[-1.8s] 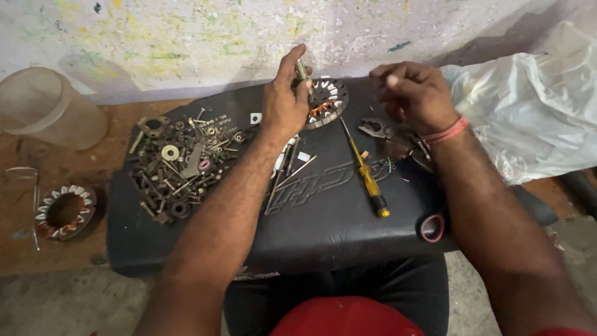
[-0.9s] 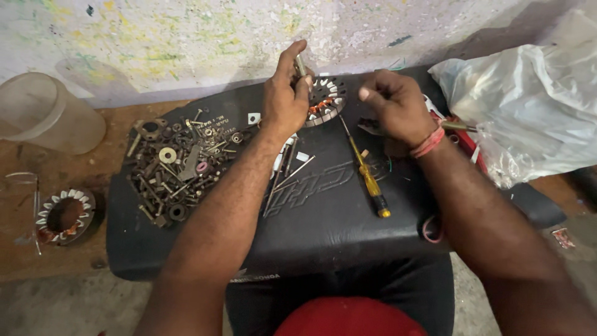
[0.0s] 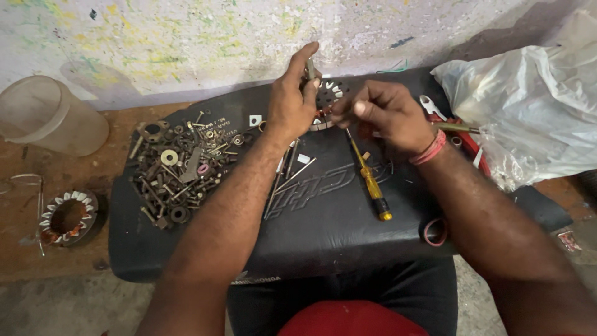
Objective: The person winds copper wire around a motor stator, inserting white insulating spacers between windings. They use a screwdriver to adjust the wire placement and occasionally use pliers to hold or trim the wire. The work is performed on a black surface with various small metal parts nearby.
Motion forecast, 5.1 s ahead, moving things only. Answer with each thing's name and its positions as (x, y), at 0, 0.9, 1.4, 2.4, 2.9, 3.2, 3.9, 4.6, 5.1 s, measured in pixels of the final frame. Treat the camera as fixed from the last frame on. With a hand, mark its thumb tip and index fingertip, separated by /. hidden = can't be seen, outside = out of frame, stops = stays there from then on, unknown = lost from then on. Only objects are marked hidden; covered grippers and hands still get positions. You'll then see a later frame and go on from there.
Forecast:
copper wire bundle: hidden (366, 121) (355, 144) (361, 133) (364, 133) (364, 135) (363, 136) (370, 142) (367, 134)
right hand: (357, 105)/(351, 113) (361, 101)/(349, 98) (357, 117)/(353, 123) (351, 116)/(356, 114) (368, 88)/(364, 92) (367, 88)/(365, 94) (373, 95)/(372, 102) (365, 88)/(360, 95) (369, 96)/(362, 103)

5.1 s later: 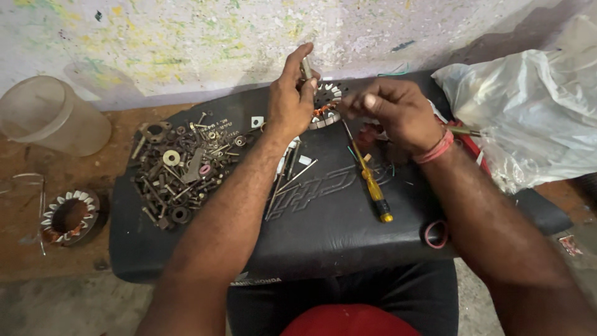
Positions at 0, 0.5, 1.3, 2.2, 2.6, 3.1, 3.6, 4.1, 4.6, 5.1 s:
copper wire bundle: (367, 136) (367, 138) (367, 141) (361, 135) (371, 147) hidden hidden hidden (375, 148) (361, 138)
right hand: (369, 98)/(362, 105) (352, 114)/(357, 105) (359, 108)/(358, 114) (362, 98)/(355, 101) (352, 114)/(358, 122) (354, 107)/(359, 102) (348, 135)/(352, 131) (354, 137)/(362, 125) (376, 94)/(382, 101) (366, 104)/(367, 110)

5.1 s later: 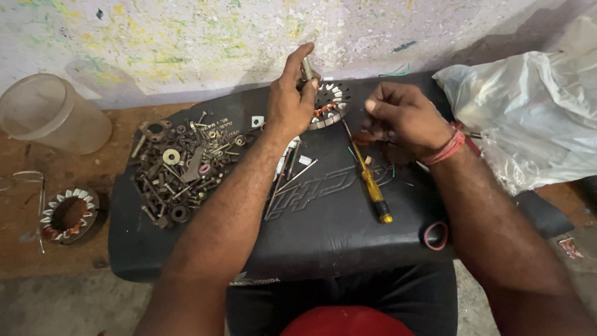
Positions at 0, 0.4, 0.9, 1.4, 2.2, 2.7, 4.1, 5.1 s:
copper wire bundle: (362, 138) (375, 149) (363, 143) (374, 148) (372, 145) stops
left hand: (314, 83)/(308, 45) (315, 83)/(310, 44) (314, 83)/(311, 45) (315, 83)/(311, 44) (315, 83)/(311, 45) (317, 78)/(306, 37) (362, 112)/(373, 82) (355, 107)/(351, 104)
right hand: (367, 104)/(368, 110) (371, 114)/(375, 113) (360, 116)/(348, 124) (357, 122)/(360, 101) (350, 141)/(350, 141) (397, 73)/(407, 85) (409, 135)/(363, 102) (413, 107)/(381, 99)

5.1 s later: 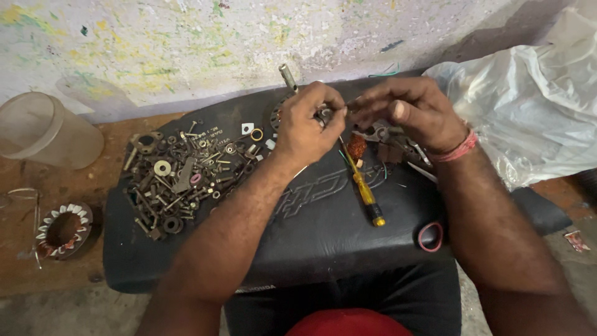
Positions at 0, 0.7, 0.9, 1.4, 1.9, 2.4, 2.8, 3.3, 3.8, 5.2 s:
left hand: (340, 111)/(335, 108) (353, 116)/(352, 108) (349, 111)/(345, 106) (371, 123)/(355, 97) (355, 118)/(353, 102) (340, 111)/(336, 54) (352, 125)/(329, 53) (348, 107)/(351, 85) (336, 100)/(333, 97) (341, 104)/(343, 99)
right hand: (393, 110)/(363, 102) (363, 114)/(365, 101) (366, 110)/(365, 100) (369, 99)/(370, 85) (408, 99)/(374, 51) (349, 130)/(333, 92) (351, 120)/(344, 100) (355, 103)/(353, 100) (339, 134)/(340, 90) (365, 122)/(358, 96)

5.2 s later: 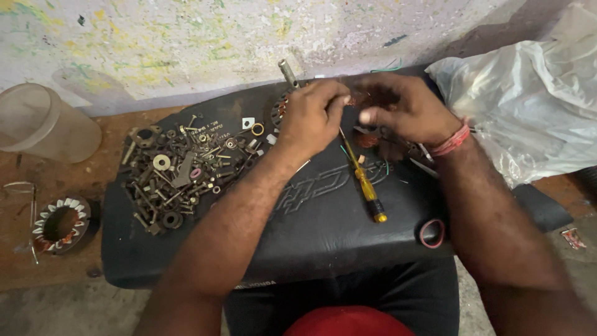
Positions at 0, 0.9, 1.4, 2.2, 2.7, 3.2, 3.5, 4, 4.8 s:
copper wire bundle: (367, 140) (351, 137) (350, 99) (357, 96) (354, 101) (350, 92) hidden hidden hidden
left hand: (343, 98)/(346, 93) (337, 91)/(337, 84) (362, 116)/(351, 88) (348, 102)/(342, 91) (363, 115)/(358, 88) (340, 103)/(343, 88) (346, 110)/(349, 91) (363, 117)/(354, 67) (296, 81)/(295, 52)
right hand: (367, 116)/(360, 90) (351, 147)/(353, 135) (354, 108)/(367, 94) (346, 117)/(344, 89) (362, 95)/(350, 88) (371, 106)/(352, 75) (344, 104)/(343, 76) (361, 94)/(352, 82) (355, 119)/(347, 110)

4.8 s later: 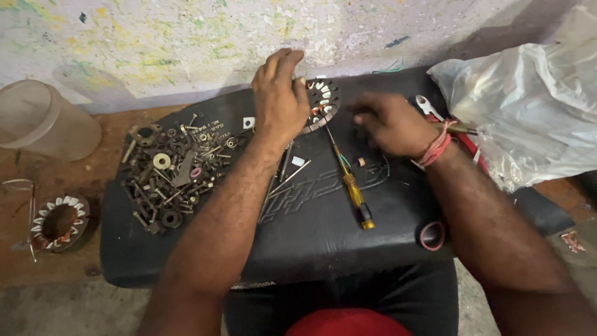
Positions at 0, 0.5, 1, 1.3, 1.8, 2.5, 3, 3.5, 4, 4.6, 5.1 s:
copper wire bundle: hidden hidden hidden hidden hidden hidden (347, 124) (350, 142) stops
left hand: (299, 82)/(299, 53) (297, 81)/(299, 54) (296, 78)/(303, 52) (296, 77)/(305, 53) (299, 75)/(308, 59) stops
right hand: (357, 120)/(350, 112) (349, 101)/(362, 116) (355, 116)/(354, 117) (345, 119)/(353, 116) (357, 123)/(364, 97) (351, 114)/(351, 114) (373, 92)/(388, 94) (358, 109)/(366, 109) (345, 132)/(348, 124) (351, 108)/(358, 113) (360, 91)/(360, 87)

